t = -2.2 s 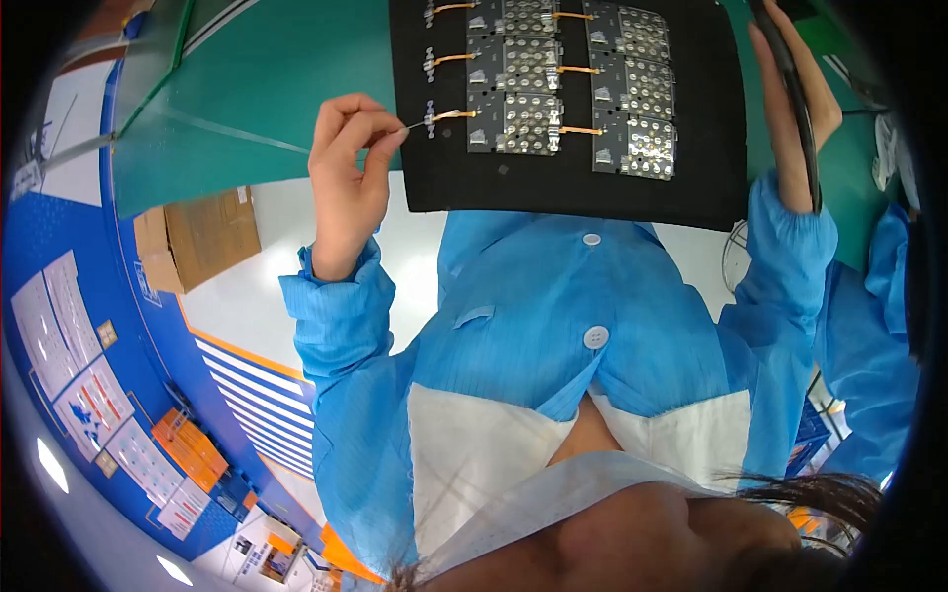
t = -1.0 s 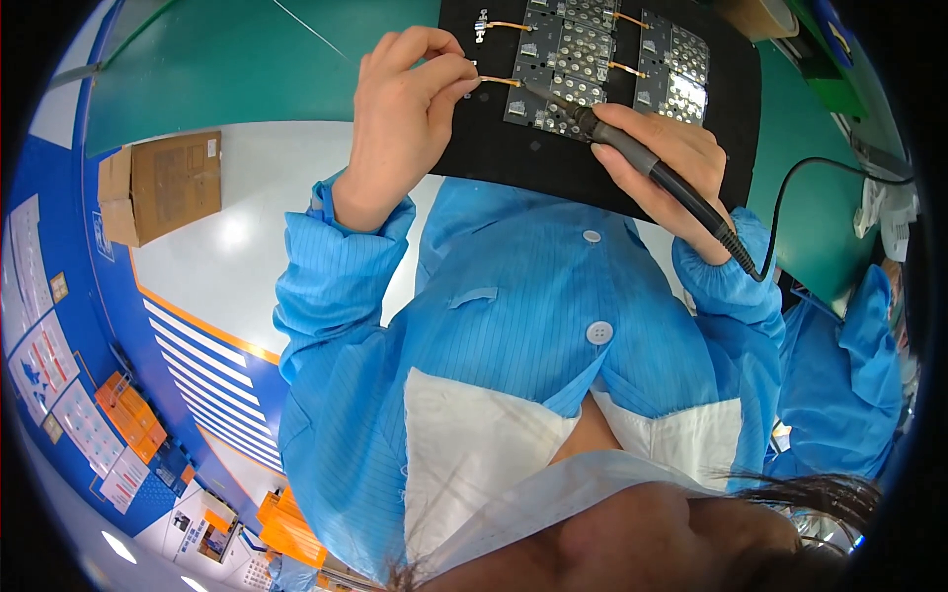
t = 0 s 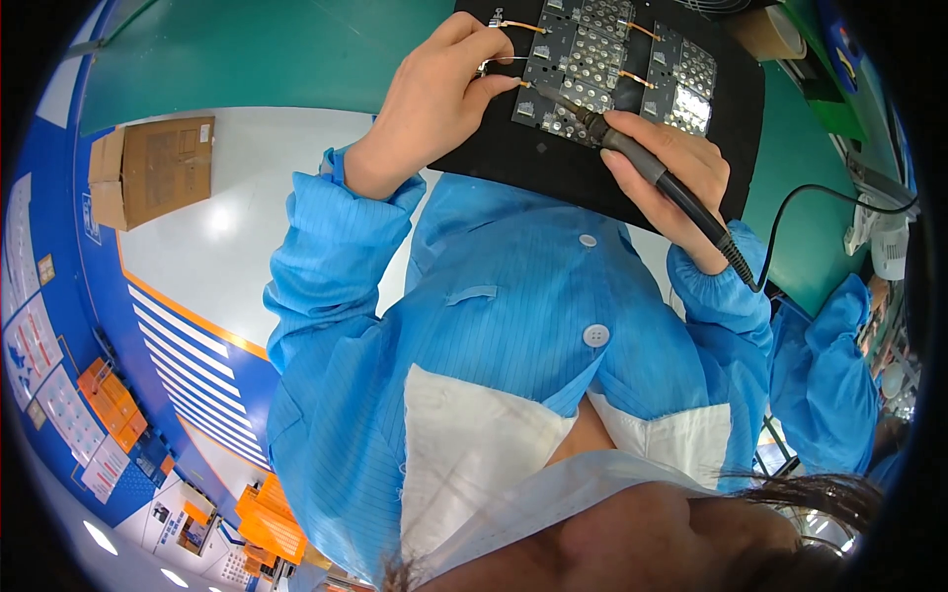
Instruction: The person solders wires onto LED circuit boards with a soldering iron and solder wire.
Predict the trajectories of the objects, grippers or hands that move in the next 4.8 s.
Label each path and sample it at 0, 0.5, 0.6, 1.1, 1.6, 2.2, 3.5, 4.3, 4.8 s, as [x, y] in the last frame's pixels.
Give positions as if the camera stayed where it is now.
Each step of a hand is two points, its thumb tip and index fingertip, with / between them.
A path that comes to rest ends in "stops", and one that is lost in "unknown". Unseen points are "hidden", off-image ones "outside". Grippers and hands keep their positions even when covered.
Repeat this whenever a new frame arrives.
black soldering iron: [647, 163] [645, 166] [646, 164] [645, 162] [645, 161] [647, 169] [718, 140] [721, 104] [723, 110]
thin silver solder wire: [496, 61] [512, 65] [512, 65] [513, 65] [513, 65] [505, 68] [545, 22] outside outside
right hand: [608, 154]/[611, 113] [605, 160]/[608, 120] [606, 158]/[611, 116] [605, 159]/[611, 113] [605, 161]/[608, 116] [604, 166]/[611, 126] [683, 135]/[706, 86] [689, 93]/[693, 61] [693, 100]/[696, 70]

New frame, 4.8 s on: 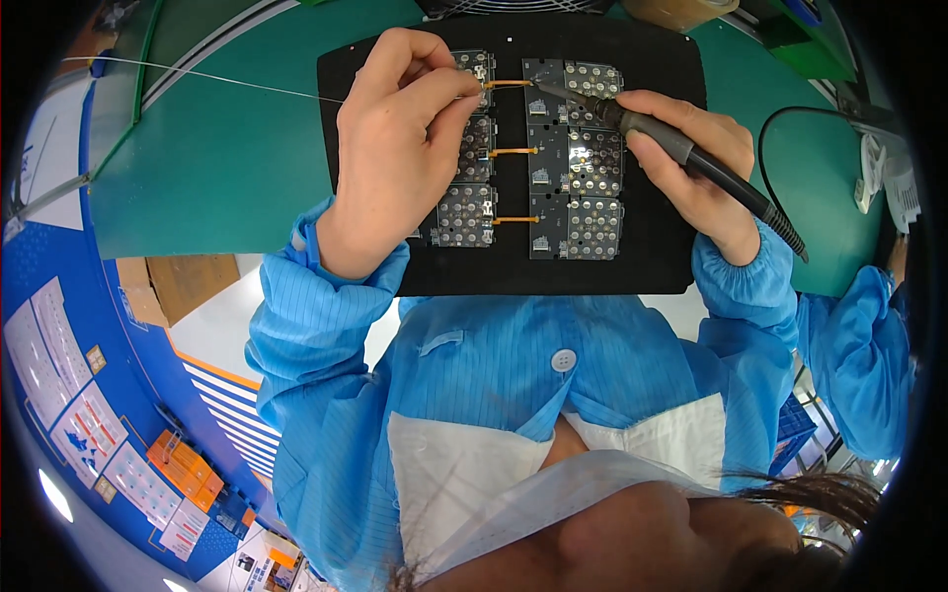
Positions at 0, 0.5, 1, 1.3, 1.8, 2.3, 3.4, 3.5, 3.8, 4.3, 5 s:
black soldering iron: [670, 141] [673, 143] [678, 142] [683, 146] [683, 147] [683, 143] [696, 141] [711, 139] [700, 138] [697, 135] [806, 118]
thin silver solder wire: [335, 101] [351, 85] [494, 73] [500, 71] [500, 74] [497, 74] [503, 68] [502, 67] [506, 66] [504, 67] [503, 57]
left hand: [467, 96]/[467, 87] [484, 86]/[487, 74] [511, 89]/[508, 69] [517, 87]/[511, 71] [517, 88]/[511, 72] [516, 87]/[510, 71] [520, 83]/[517, 66] [522, 82]/[517, 66] [522, 81]/[517, 66] [523, 81]/[518, 66] [498, 68]/[494, 60]
right hand: [630, 139]/[625, 99] [634, 140]/[629, 100] [639, 141]/[634, 100] [643, 144]/[637, 104] [643, 147]/[638, 106] [642, 143]/[637, 101] [655, 141]/[649, 102] [673, 138]/[666, 98] [660, 137]/[654, 100] [654, 136]/[648, 97] [778, 98]/[801, 74]

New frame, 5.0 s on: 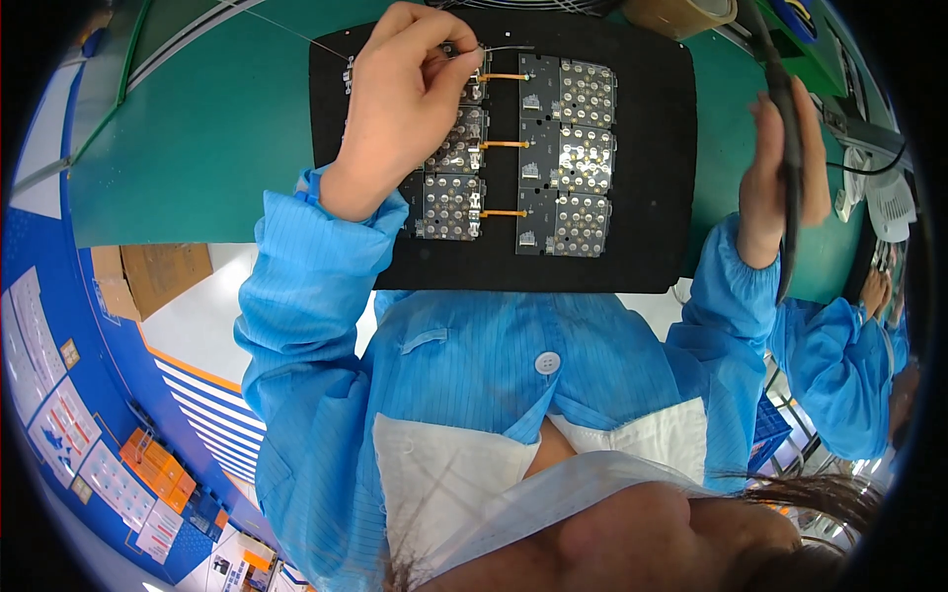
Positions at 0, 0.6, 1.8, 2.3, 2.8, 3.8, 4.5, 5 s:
black soldering iron: [785, 118] [658, 150] hidden [659, 149] [663, 151] [694, 175] [621, 240] [587, 237]
thin silver solder wire: [481, 50] [340, 75] [480, 66] [485, 63] [487, 64] [462, 91] [324, 185] [320, 212]
left hand: [475, 61]/[473, 53] [466, 81]/[469, 70] [495, 80]/[494, 64] [496, 76]/[494, 61] [498, 77]/[496, 63] [439, 106]/[440, 100] [275, 185]/[284, 158] [419, 223]/[429, 209]
right hand: [756, 98]/[782, 75] [614, 149]/[620, 102] unknown

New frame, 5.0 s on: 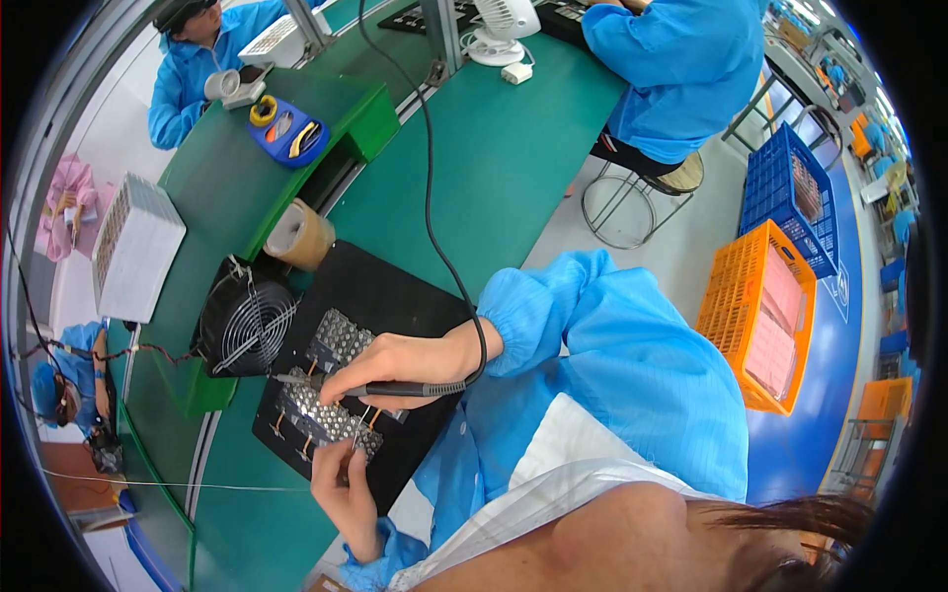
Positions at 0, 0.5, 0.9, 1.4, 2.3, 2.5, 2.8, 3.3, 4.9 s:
black soldering iron: [363, 389] [402, 321] [389, 330] stops
thin silver solder wire: [311, 488] [273, 469] [319, 509] [318, 499] [313, 484] [313, 482] [323, 476] stops
left hand: [357, 454]/[353, 444] [324, 450]/[318, 449] [338, 440]/[332, 437] [335, 430]/[330, 425] [335, 413]/[330, 410] [335, 409]/[328, 405] [341, 397]/[329, 397] [344, 390]/[336, 390] [343, 389]/[332, 387]
right hand: [368, 397]/[324, 401] [400, 354]/[365, 323] [380, 352]/[361, 339] stops

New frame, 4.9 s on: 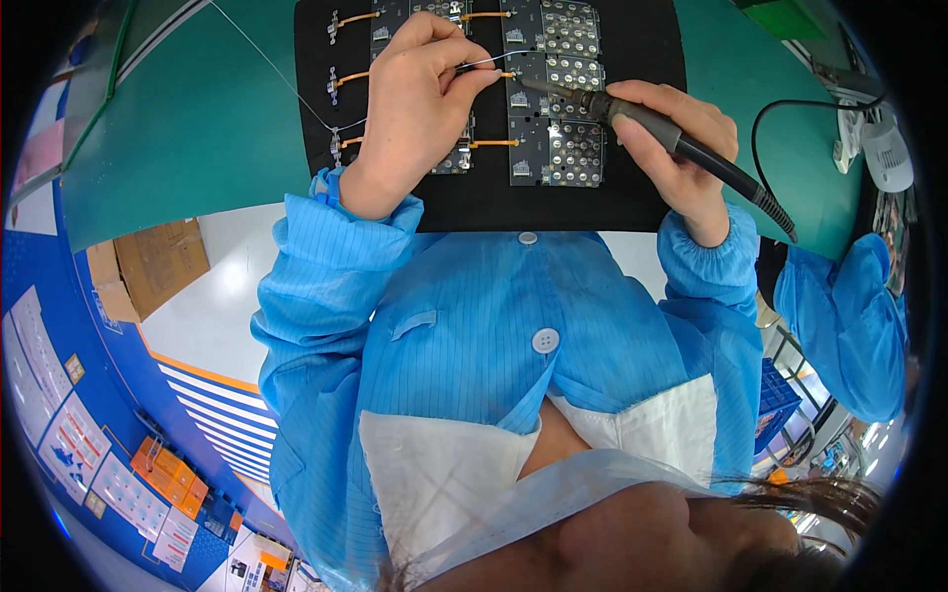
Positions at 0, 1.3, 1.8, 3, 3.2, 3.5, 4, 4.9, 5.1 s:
black soldering iron: [659, 129] [666, 211] [657, 209] [654, 208] [656, 207] [658, 208] stops
thin silver solder wire: [341, 129] [333, 201] [338, 187] [357, 177] [362, 172] stops
left hand: [489, 74]/[484, 58] [451, 160]/[456, 150] [458, 156]/[461, 148] [482, 142]/[487, 134] [492, 136]/[490, 125] [500, 136]/[495, 122] [503, 132]/[495, 125] unknown
right hand: [613, 123]/[614, 90] [619, 203]/[627, 162] stops

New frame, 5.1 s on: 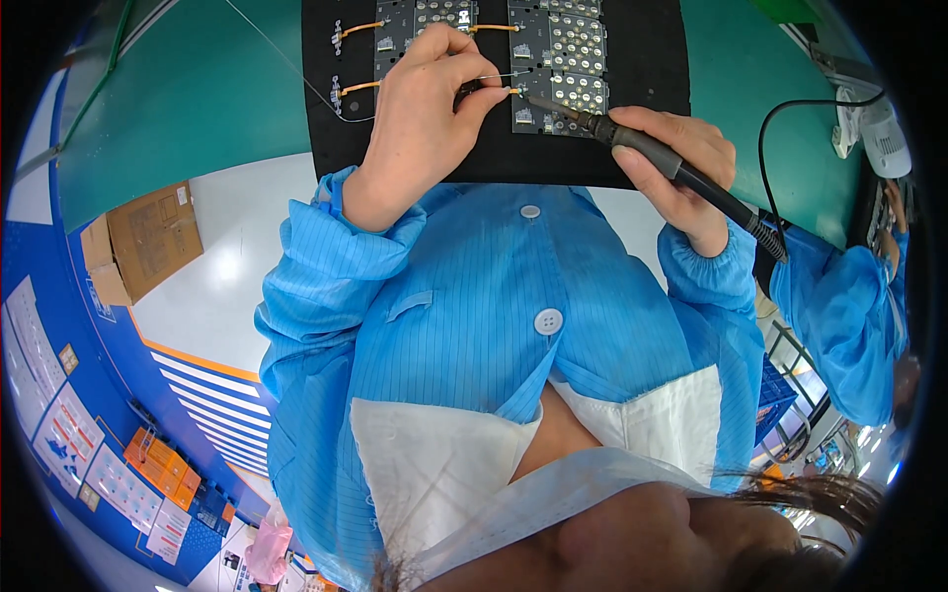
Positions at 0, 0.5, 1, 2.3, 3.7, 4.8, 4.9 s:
black soldering iron: [661, 158] [699, 140] [738, 28] [759, 186] [710, 122] [610, 98] [613, 99]
thin silver solder wire: [355, 120] [347, 124] [298, 157] [321, 157] outside [546, 138] [546, 135]
black tray of circuit boards: [496, 47] [496, 47] [496, 47] [522, 64] outside hidden hidden
left hand: [495, 92]/[490, 77] [483, 87]/[479, 79] [306, 118]/[287, 106] [381, 155]/[381, 100] outside [537, 154]/[549, 130] [529, 151]/[542, 126]
right hand: [612, 155]/[615, 115] [653, 126]/[660, 92] outside [703, 192]/[757, 161] [683, 134]/[696, 96] [583, 113]/[547, 53] [587, 110]/[548, 53]

